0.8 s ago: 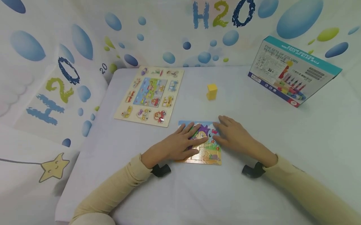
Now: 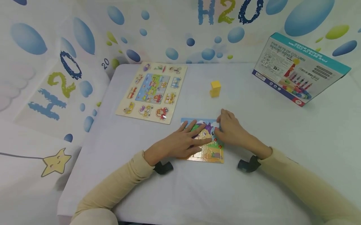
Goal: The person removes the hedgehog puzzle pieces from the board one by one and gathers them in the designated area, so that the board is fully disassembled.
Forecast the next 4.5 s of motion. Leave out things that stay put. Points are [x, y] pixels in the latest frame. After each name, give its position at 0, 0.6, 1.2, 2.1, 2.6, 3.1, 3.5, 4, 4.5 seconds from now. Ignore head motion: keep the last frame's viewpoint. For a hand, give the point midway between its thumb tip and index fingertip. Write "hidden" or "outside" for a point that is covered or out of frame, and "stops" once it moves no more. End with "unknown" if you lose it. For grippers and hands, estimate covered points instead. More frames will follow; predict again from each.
blue corner puzzle piece with pink butterfly: [213, 128] [213, 128] [213, 128] [213, 128] [214, 128] [215, 128] [216, 127] [232, 129] [277, 125]
right hand: [212, 126] [214, 125] [212, 126] [212, 126] [213, 129] [214, 129] [214, 128] [232, 129] [277, 126]

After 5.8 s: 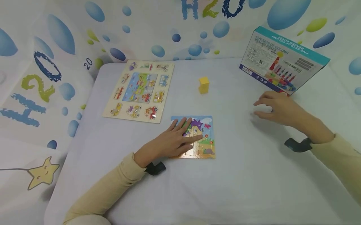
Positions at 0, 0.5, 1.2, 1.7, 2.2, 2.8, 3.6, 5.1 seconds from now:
puzzle piece with purple hedgehog spikes: [193, 123] [193, 123] [193, 123] [193, 122] [193, 124] [211, 119] [255, 112] [260, 113]
right hand: [250, 112] [199, 126] [195, 127] [196, 125] [196, 128] [215, 120] [259, 114] [263, 115]

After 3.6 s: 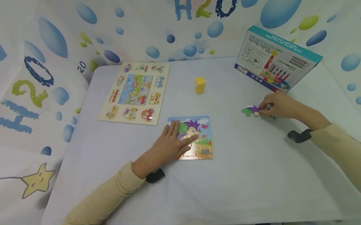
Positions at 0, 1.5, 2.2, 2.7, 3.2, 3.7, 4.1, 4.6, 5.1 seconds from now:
blue corner puzzle piece with green leaves: [179, 126] [179, 126] [179, 126] [179, 126] [174, 126] [173, 126] [175, 126] [190, 119] [226, 113]
left hand: [189, 141] [189, 141] [185, 139] [185, 139] [185, 139] [181, 142] stops
right hand: [254, 112] [259, 114] [194, 124] [175, 124] [178, 124] [178, 124] [178, 123] [192, 116] [226, 111]

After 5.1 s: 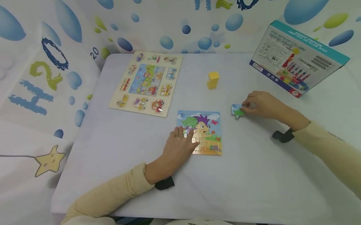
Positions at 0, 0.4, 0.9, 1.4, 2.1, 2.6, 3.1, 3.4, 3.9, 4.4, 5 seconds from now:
blue corner puzzle piece with green leaves: [238, 111] [247, 109] stops
left hand: [191, 137] [191, 137] [191, 137] [191, 137] [204, 148] unknown
right hand: [238, 109] [248, 108] [249, 108] [249, 108] [215, 129] [212, 132] stops

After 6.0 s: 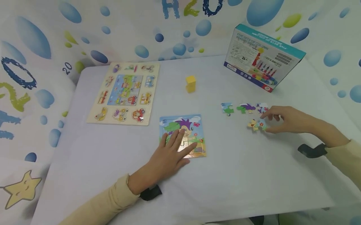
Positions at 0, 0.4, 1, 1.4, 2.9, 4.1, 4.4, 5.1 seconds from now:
puzzle piece with hedgehog snout and red flowers: [257, 125] [268, 126] [269, 124] [268, 124] [264, 123] stops
right hand: [258, 125] [268, 127] [269, 126] [268, 125] [185, 133] [182, 133] stops

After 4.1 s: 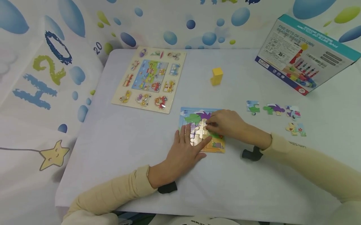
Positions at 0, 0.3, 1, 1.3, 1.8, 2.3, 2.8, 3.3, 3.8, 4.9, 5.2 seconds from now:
puzzle piece with cream hedgehog body: [202, 129] [202, 130] [202, 129] [203, 128] [212, 130] [236, 126] [272, 126] [280, 128] [280, 130] [279, 133] [279, 133]
right hand: [202, 127] [202, 127] [202, 126] [203, 125] [211, 125] [236, 124] [270, 125] [279, 126] [280, 127] [227, 123] [200, 125]

